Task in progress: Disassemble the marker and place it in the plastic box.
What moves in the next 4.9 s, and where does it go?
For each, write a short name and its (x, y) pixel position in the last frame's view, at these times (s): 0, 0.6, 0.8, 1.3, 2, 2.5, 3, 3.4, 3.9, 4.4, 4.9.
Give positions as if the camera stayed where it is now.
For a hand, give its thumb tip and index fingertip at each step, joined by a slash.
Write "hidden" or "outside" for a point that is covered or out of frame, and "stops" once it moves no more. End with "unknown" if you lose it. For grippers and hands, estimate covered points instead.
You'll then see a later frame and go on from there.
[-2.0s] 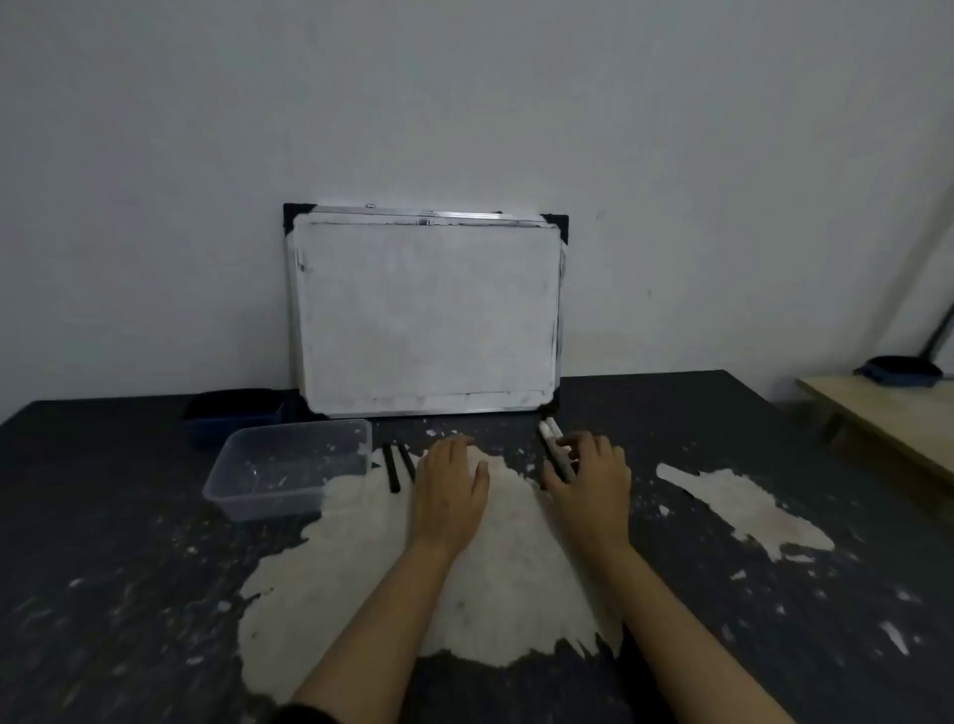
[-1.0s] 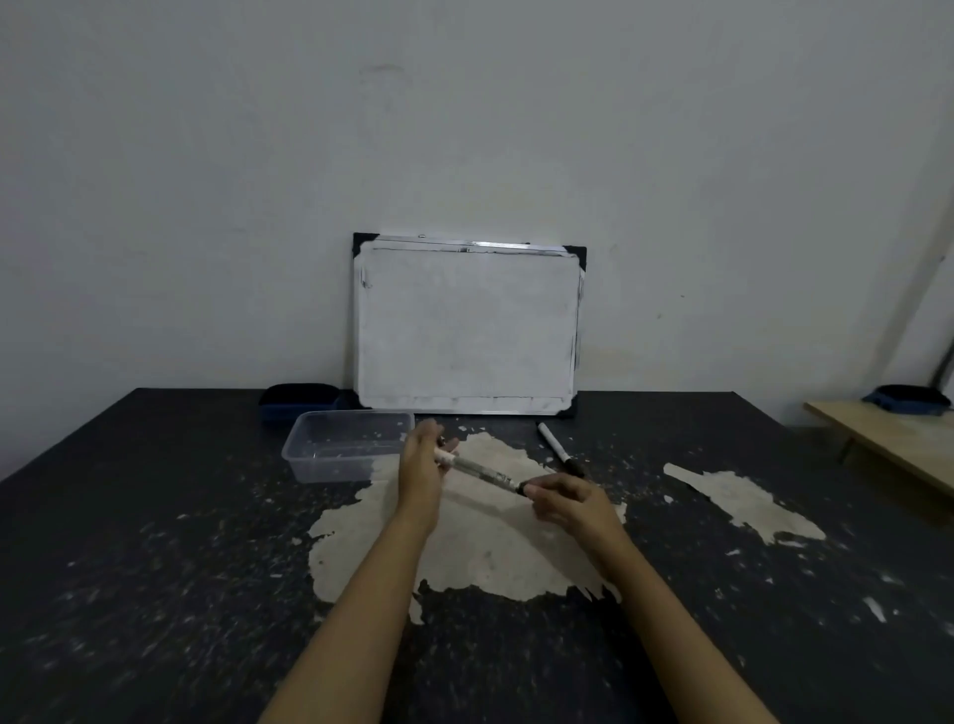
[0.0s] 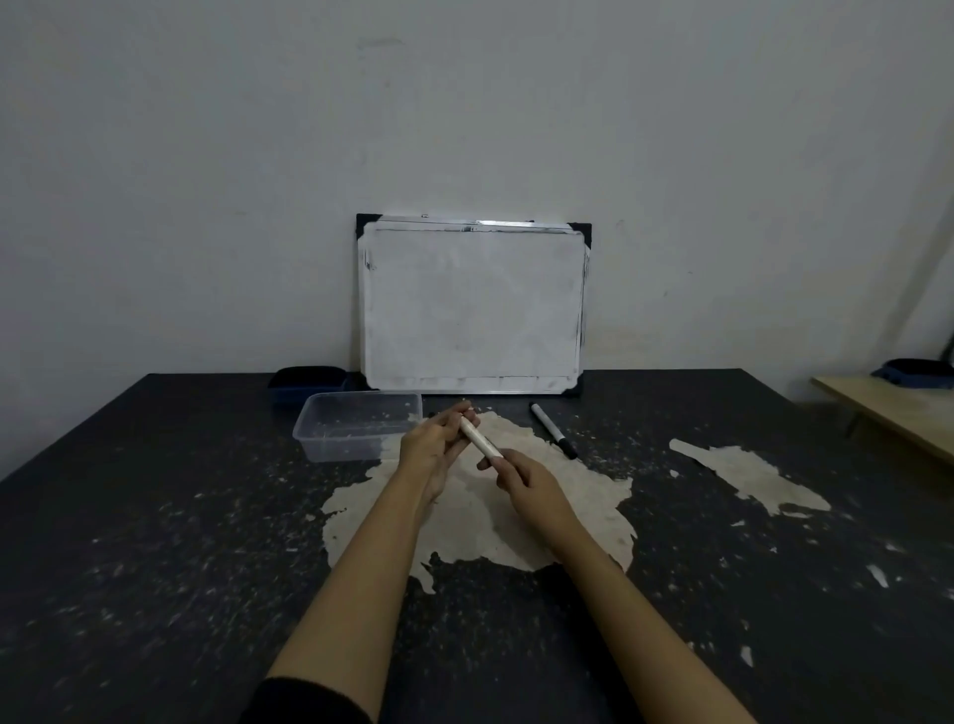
white marker with red label and black cap: (490, 451) (513, 449) (521, 447) (521, 434) (493, 392) (481, 403) (478, 402) (487, 365) (485, 394) (526, 405) (508, 441)
small white marker end plug: (462, 422) (454, 441) (447, 468) (428, 539) stops
black ink cartridge: hidden hidden hidden hidden hidden hidden hidden hidden (438, 454) (444, 463) (373, 400)
left hand: (461, 420)/(473, 412) (459, 423)/(451, 421) (489, 470)/(468, 447) (450, 431)/(470, 436) (457, 436)/(485, 446) (450, 437)/(481, 449) (440, 438)/(474, 455) (430, 430)/(473, 447) (450, 431)/(476, 435) (450, 464)/(469, 462) (387, 394)/(373, 394)
right hand: (497, 455)/(478, 467) (518, 461)/(516, 444) (534, 461)/(521, 443) (534, 427)/(532, 429) (491, 370)/(497, 390) (474, 381)/(485, 396) (473, 378)/(482, 396) (495, 342)/(492, 358) (489, 363)/(487, 384) (542, 383)/(524, 405) (525, 428)/(509, 440)

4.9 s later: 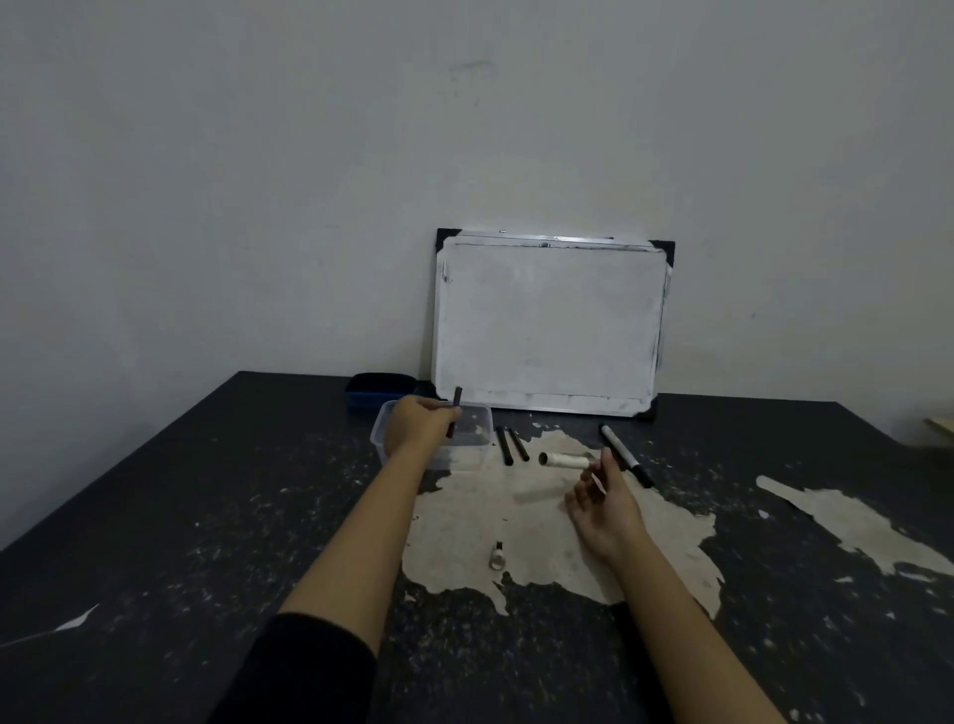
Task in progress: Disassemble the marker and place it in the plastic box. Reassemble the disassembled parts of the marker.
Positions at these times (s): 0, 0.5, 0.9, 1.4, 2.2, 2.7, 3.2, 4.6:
white marker with red label and black cap: (581, 463) (574, 458) (510, 450) (460, 460) (475, 446) (478, 451) (479, 455) (465, 452)
small white marker end plug: (496, 557) (496, 557) (496, 557) (496, 557) (496, 557) (496, 557) (496, 557) (496, 531)
black ink cartridge: (453, 412) (456, 427) (458, 438) stops
black ink cartridge: (504, 446) (504, 446) (504, 446) (504, 446) (525, 420) (535, 429) (537, 436) hidden
left hand: (461, 406)/(446, 405) (452, 395)/(451, 401) (497, 438)/(506, 452) (459, 428)/(469, 436) (484, 438)/(481, 428) (484, 446)/(483, 433) (483, 449)/(485, 437) (470, 444)/(473, 440)
right hand: (600, 451)/(583, 462) (593, 450)/(578, 455) (535, 460)/(536, 459) (517, 456)/(519, 458) (553, 429)/(550, 428) (566, 432)/(563, 419) (569, 434)/(566, 421) (502, 534)/(506, 528)

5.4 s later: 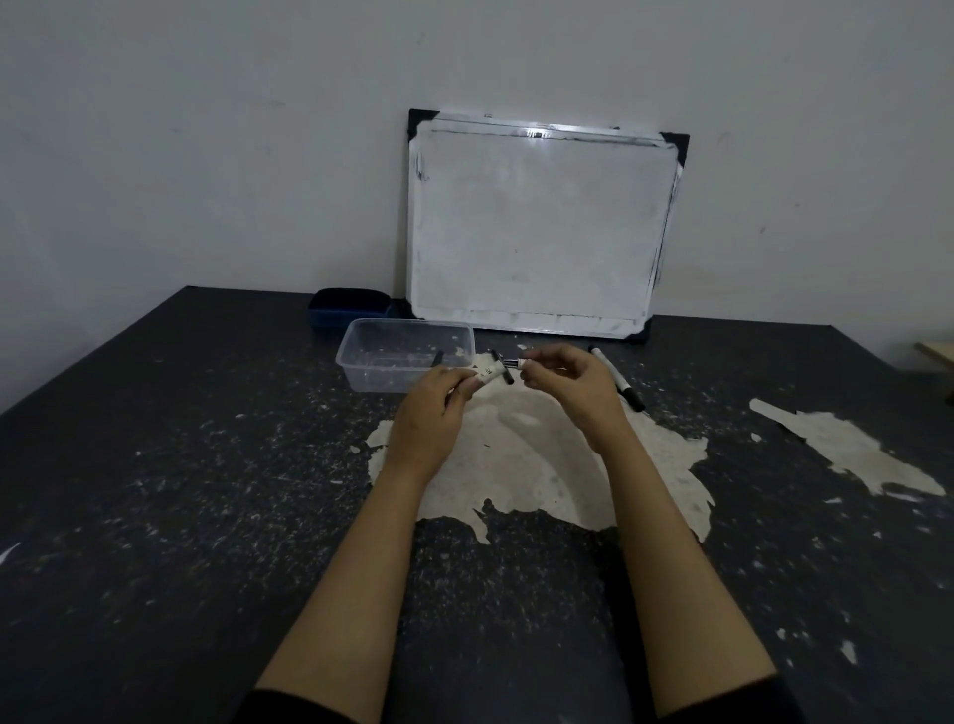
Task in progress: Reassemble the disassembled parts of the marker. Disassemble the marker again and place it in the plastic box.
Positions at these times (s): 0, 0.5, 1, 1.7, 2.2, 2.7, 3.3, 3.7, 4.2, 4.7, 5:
white marker with red label and black cap: (467, 387) (474, 388) (463, 392) (482, 375) (529, 399) (615, 373) (627, 380) stops
grey-white marker with black cap: (619, 379) (619, 379) (619, 379) (619, 379) (620, 377) (664, 369) (665, 363) (562, 362) (518, 401) (516, 398) (542, 395)
small white marker end plug: (514, 363) (510, 370) (510, 380) (507, 349) (529, 339) (599, 334) (612, 349) stops
left hand: (473, 377)/(477, 374) (481, 380)/(485, 379) (484, 386)/(485, 373) (479, 368)/(492, 375) (525, 374)/(534, 376) (618, 360)/(603, 370) (608, 343)/(601, 361) (535, 302)/(550, 305) (483, 357)/(496, 360) (475, 361)/(485, 361) (478, 363)/(470, 360)
right hand: (525, 367)/(526, 358) (517, 374)/(513, 359) (518, 379)/(518, 381) (520, 350)/(510, 351) (619, 392)/(618, 377) (669, 387)/(662, 374) (674, 378)/(672, 362) (577, 379)/(557, 370) (523, 399)/(503, 405) (514, 402)/(511, 384) (536, 399)/(531, 383)

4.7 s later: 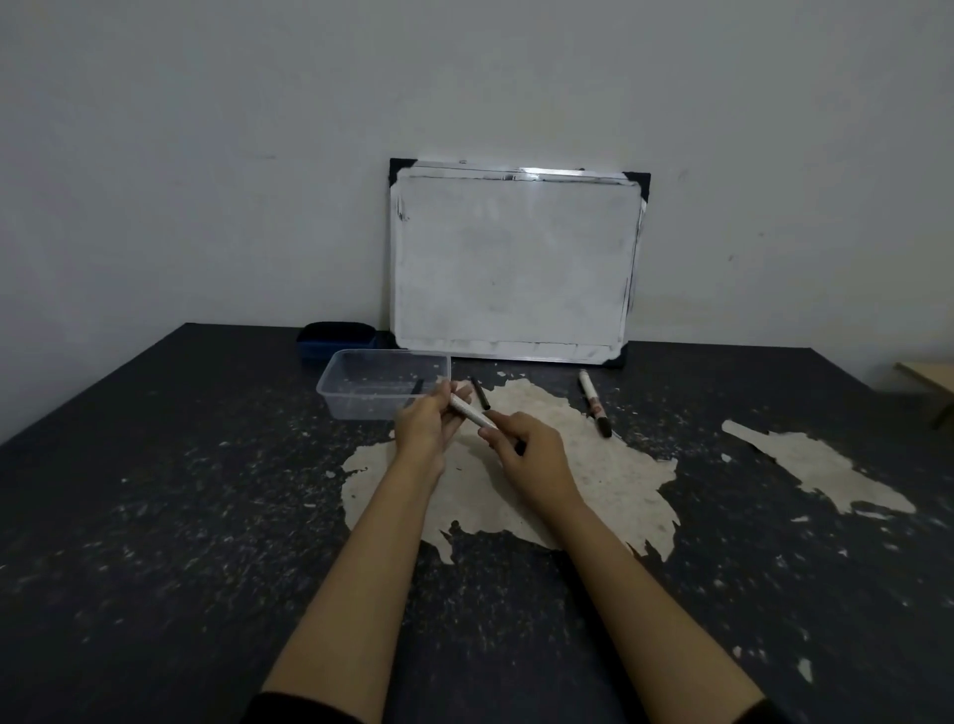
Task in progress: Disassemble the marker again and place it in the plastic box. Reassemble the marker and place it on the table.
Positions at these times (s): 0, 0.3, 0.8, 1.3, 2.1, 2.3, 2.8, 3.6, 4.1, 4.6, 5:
grey-white marker with black cap: (486, 422) (511, 418) (527, 399) (535, 377) (567, 387) (576, 392) (541, 381) (529, 380) (467, 406) (418, 395) (417, 389)
small black marker end plug: hidden (432, 390) (471, 433) stops
black ink cartridge: (481, 396) (481, 396) (481, 396) (481, 396) (481, 396) (481, 396) (481, 396) (481, 396) (481, 396) (479, 392) (485, 371)
black ink cartridge: hidden hidden hidden hidden (502, 440) (507, 435) (403, 358) (401, 374) (401, 384) stops
left hand: (448, 387)/(459, 387) (449, 389)/(443, 387) (471, 413)/(473, 406) (465, 401)/(505, 422) (499, 439)/(520, 444) (493, 443)/(511, 453) (414, 369)/(408, 372) (416, 359)/(412, 367) (458, 380)/(462, 389) (417, 370)/(422, 373) (432, 379)/(430, 375)
right hand: (484, 426)/(483, 409) (506, 423)/(503, 407) (537, 406)/(531, 399) (548, 360)/(540, 371) (586, 356)/(571, 390) (594, 364)/(572, 388) (557, 382)/(550, 384) (543, 381)/(537, 381) (478, 413)/(477, 415) (474, 397)/(486, 399) (501, 385)/(501, 380)

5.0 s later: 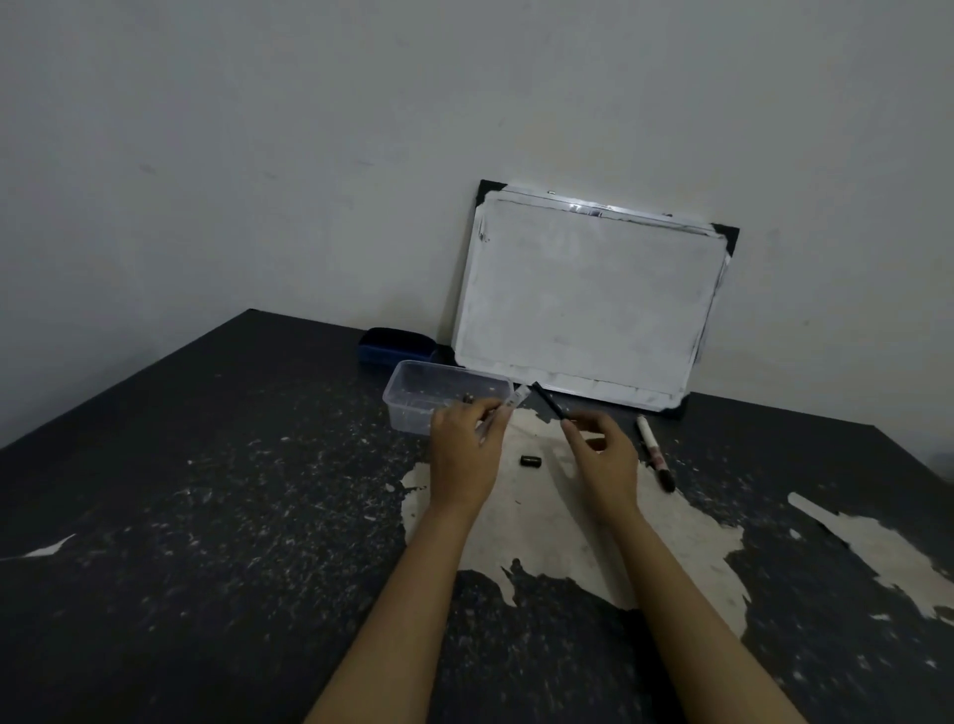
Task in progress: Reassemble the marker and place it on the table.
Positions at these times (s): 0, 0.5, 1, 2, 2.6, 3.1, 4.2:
grey-white marker with black cap: (495, 417) (498, 431) (511, 437) (512, 438) (523, 445) (525, 452) (678, 459)
small black marker end plug: (531, 461) (531, 461) (531, 461) (556, 419) (568, 424) hidden (709, 411)
black ink cartridge: (553, 405) (561, 428) hidden hidden hidden hidden hidden
left hand: (507, 408)/(502, 402) (505, 424)/(505, 415) (521, 430)/(520, 426) (521, 431)/(527, 435) (537, 435)/(547, 440) (535, 439)/(537, 433) (631, 461)/(624, 455)
right hand: (568, 422)/(568, 416) (582, 438)/(573, 428) (569, 423)/(573, 403) (564, 426)/(559, 413) (568, 425)/(566, 412) (566, 428)/(569, 443) (696, 437)/(714, 405)

